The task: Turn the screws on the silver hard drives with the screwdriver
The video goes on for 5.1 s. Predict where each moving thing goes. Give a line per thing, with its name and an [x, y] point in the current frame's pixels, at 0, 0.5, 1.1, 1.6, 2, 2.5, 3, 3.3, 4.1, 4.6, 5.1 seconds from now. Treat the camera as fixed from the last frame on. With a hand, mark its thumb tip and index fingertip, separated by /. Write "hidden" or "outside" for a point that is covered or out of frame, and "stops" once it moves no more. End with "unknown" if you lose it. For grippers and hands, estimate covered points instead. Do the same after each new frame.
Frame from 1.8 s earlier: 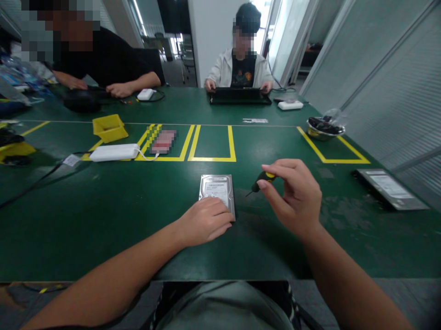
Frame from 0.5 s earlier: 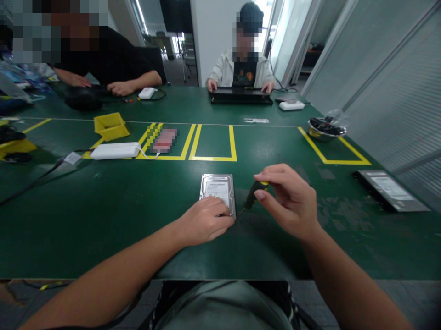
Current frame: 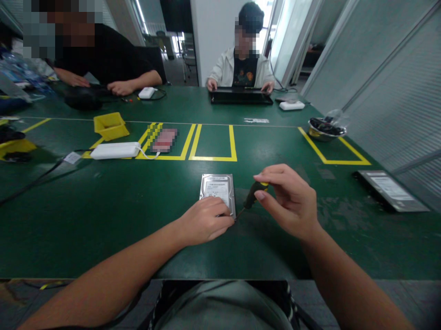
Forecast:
black and yellow screwdriver: [253, 194] [248, 198] [244, 201] [247, 200] [262, 181] [253, 176] [247, 170] [235, 158] [179, 168] [181, 166] [181, 164]
left hand: [229, 223]/[233, 223] [230, 223]/[233, 223] [231, 222]/[233, 223] [230, 223]/[231, 223] [231, 223]/[230, 222] [231, 224]/[229, 222] [226, 212]/[228, 206] [212, 187]/[213, 183] [183, 158]/[185, 163] [188, 162]/[190, 165] [187, 168]/[182, 166]
right hand: [258, 195]/[254, 179] [257, 203]/[251, 188] [258, 205]/[241, 190] [256, 204]/[248, 188] [263, 179]/[262, 166] [251, 181]/[254, 178] [249, 169]/[248, 171] [238, 160]/[235, 159] [179, 176]/[174, 167] [181, 190]/[179, 189] [190, 291]/[199, 290]

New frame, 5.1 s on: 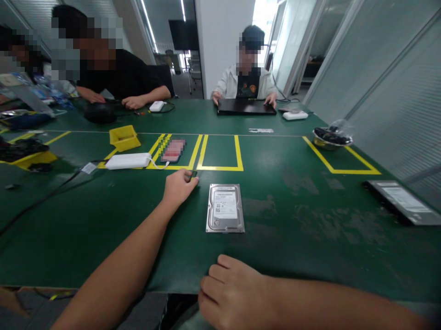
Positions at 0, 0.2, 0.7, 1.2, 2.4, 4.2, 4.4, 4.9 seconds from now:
black and yellow screwdriver: [191, 175] [191, 175] [190, 168] hidden [196, 166] stops
silver hard drive: [225, 207] [225, 207] [225, 207] [225, 207] [227, 208] [88, 205] [81, 203] [75, 204]
left hand: [197, 178]/[192, 177] [196, 178]/[191, 177] [195, 169]/[188, 170] [192, 163]/[188, 166] [249, 214]/[245, 178] [109, 198]/[90, 175] [100, 196]/[81, 174] [95, 187]/[88, 178]
right hand: [203, 305]/[211, 305] [209, 296]/[221, 297] [216, 287]/[220, 285] [216, 295]/[221, 290] [219, 300]/[226, 295] [218, 297]/[224, 296] stops

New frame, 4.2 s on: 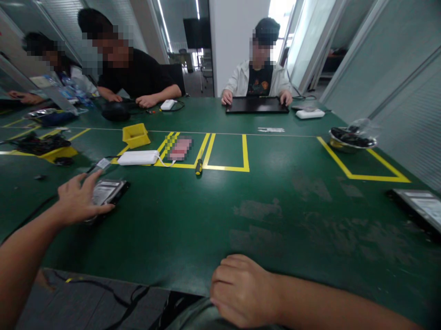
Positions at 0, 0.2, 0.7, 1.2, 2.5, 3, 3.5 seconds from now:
silver hard drive: [100, 198] [94, 196] [90, 196] [93, 196] stops
left hand: [117, 193]/[102, 171] [109, 190]/[94, 169] [106, 181]/[101, 173] [115, 176]/[112, 177] [100, 195]/[95, 199] [95, 198]/[99, 195] [100, 196]/[94, 199]

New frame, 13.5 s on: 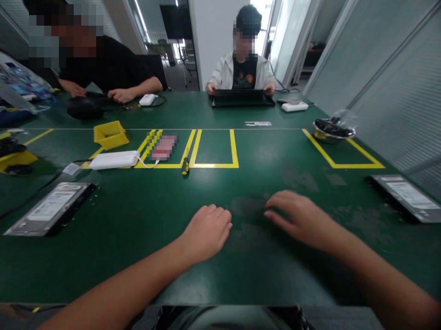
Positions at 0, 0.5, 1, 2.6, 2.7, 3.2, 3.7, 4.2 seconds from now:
silver hard drive: [408, 198] [401, 194] [345, 170] [231, 214] [231, 212] [230, 212] [228, 212] [214, 216]
left hand: [229, 224]/[225, 226] [253, 239]/[248, 239] [237, 225]/[243, 218] [233, 203]/[236, 192] [233, 203]/[236, 194] [233, 203]/[236, 195] [231, 203]/[236, 193] [222, 205]/[228, 191]
right hand: [267, 212]/[266, 211] [383, 186]/[397, 179] [328, 161]/[343, 149] unknown

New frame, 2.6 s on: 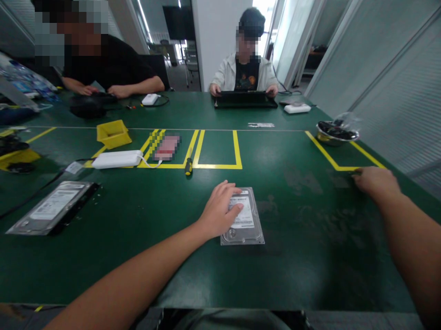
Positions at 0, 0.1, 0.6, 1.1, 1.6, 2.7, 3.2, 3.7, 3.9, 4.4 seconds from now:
silver hard drive: [241, 215] [241, 214] [240, 214] [239, 214] [225, 218] [219, 217] stops
left hand: [239, 204]/[242, 193] [239, 204]/[241, 195] [239, 204]/[241, 196] [237, 204]/[242, 194] [227, 206]/[233, 192] [213, 186]/[216, 185] [213, 187]/[220, 183] [216, 188]/[218, 189] [216, 189]/[217, 192] [217, 189]/[216, 193]

